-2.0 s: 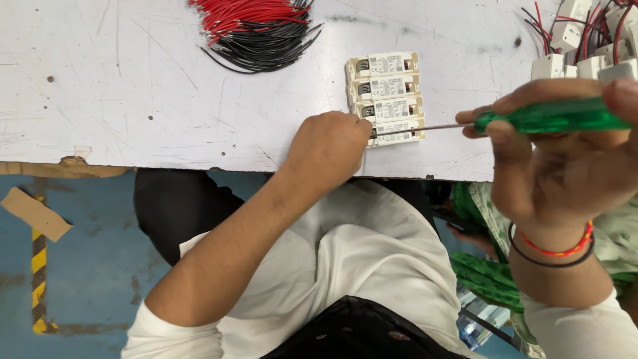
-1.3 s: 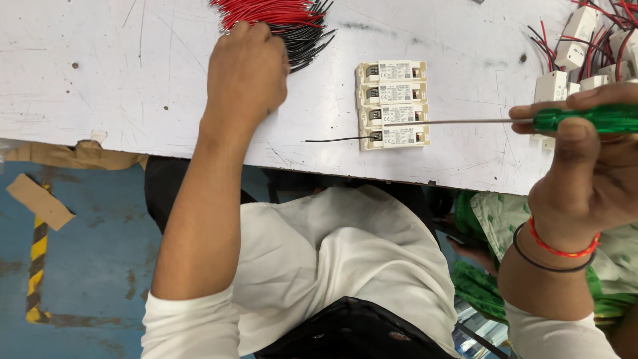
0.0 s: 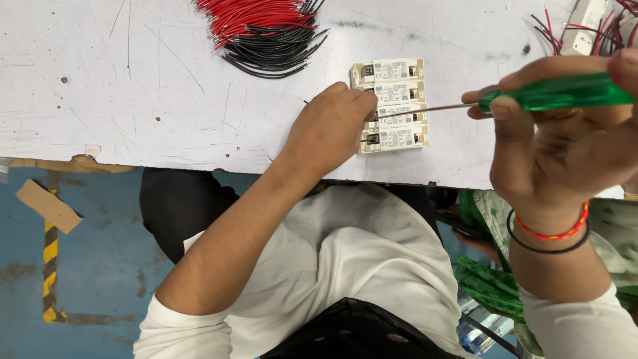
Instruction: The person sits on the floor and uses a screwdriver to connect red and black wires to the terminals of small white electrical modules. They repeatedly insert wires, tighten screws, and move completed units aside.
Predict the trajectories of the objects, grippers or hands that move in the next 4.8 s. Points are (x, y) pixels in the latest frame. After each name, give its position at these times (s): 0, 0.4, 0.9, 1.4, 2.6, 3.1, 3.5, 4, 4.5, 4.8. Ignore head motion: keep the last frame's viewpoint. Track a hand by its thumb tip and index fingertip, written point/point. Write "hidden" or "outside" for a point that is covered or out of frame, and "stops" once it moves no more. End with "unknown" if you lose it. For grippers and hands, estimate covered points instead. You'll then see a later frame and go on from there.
green-handled screwdriver: (503, 101) (535, 84) (532, 67) (519, 66) (515, 67) (517, 65) (517, 54) (516, 46) (498, 47) (491, 48)
black wire: (307, 103) (352, 129) stops
black wire: hidden hidden (318, 34) (359, 97) (364, 106) stops
left hand: (362, 118)/(365, 117) (291, 68)/(286, 58) (331, 68)/(327, 63) (354, 97)/(347, 96) (291, 69)/(288, 62) (294, 67)/(289, 62) (320, 49)/(324, 38) (357, 71)/(356, 65) (350, 87)/(355, 82) (351, 91)/(361, 86)
right hand: (511, 98)/(580, 74) (565, 86)/(556, 79) (563, 66)/(559, 61) (546, 63)/(557, 51) (544, 64)/(545, 57) (548, 62)/(549, 54) (550, 51)/(553, 36) (544, 50)/(545, 30) (530, 57)/(534, 34) (517, 58)/(529, 36)

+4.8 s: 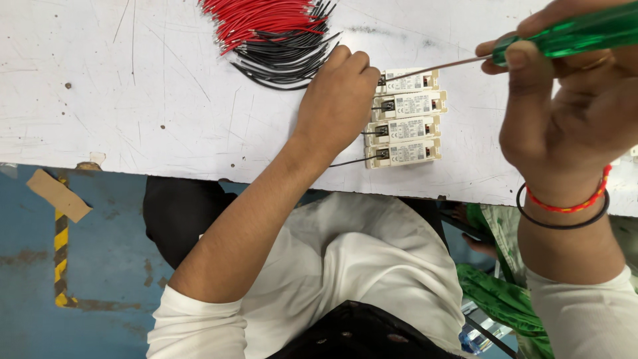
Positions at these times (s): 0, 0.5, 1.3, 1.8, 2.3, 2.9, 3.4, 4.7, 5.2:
green-handled screwdriver: (510, 52) (511, 41) (570, 58) (568, 78) (546, 51) (529, 51) (515, 28) (563, 67) (549, 95)
white electrical module: (406, 81) (406, 81) (406, 81) (406, 81) (406, 81) (406, 81) (392, 47) (397, 64) (397, 64)
red wire: hidden hidden hidden (381, 79) (370, 80) (372, 79) (375, 74) (338, 48) (338, 48)
left hand: (360, 91)/(370, 86) (364, 80)/(371, 75) outside (363, 81)/(362, 75) (358, 75)/(356, 72) (363, 76)/(358, 74) (366, 78)/(363, 75) (298, 15)/(308, 6) (370, 93)/(364, 90)
right hand: (538, 63)/(553, 40) (525, 57)/(555, 31) (603, 60)/(592, 51) (602, 73)/(597, 62) (577, 48)/(587, 35) (542, 43)/(602, 16) (527, 49)/(602, 4) (596, 71)/(588, 54) (575, 90)/(593, 82)

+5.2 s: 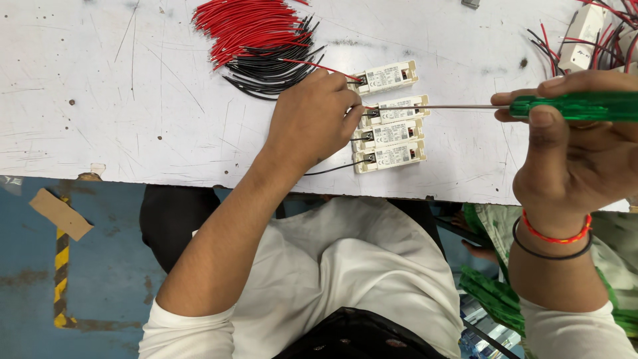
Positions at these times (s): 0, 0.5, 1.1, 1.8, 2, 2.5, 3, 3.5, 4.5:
green-handled screwdriver: (522, 107) (506, 103) (498, 99) (489, 91) (491, 89) (517, 90) (513, 113) (502, 131) (486, 130)
red wire: (366, 109) (366, 109) (363, 111) (366, 111) (366, 110) (341, 105) stops
red wire: hidden hidden hidden hidden hidden hidden (337, 104) (347, 127) (362, 136)
left hand: (358, 107)/(353, 105) (359, 111)/(352, 110) (357, 112)/(350, 115) (361, 114)/(353, 116) (361, 112)/(352, 115) (266, 31)/(261, 25) (339, 103)/(333, 101) (334, 127)/(325, 125) (352, 136)/(344, 135)
right hand: (545, 102)/(562, 93) (525, 100)/(561, 87) (519, 97)/(534, 91) (500, 93)/(580, 37) (499, 92)/(578, 37) (542, 95)/(546, 85) (541, 111)/(539, 103) (519, 121)/(535, 115) (493, 127)/(527, 107)

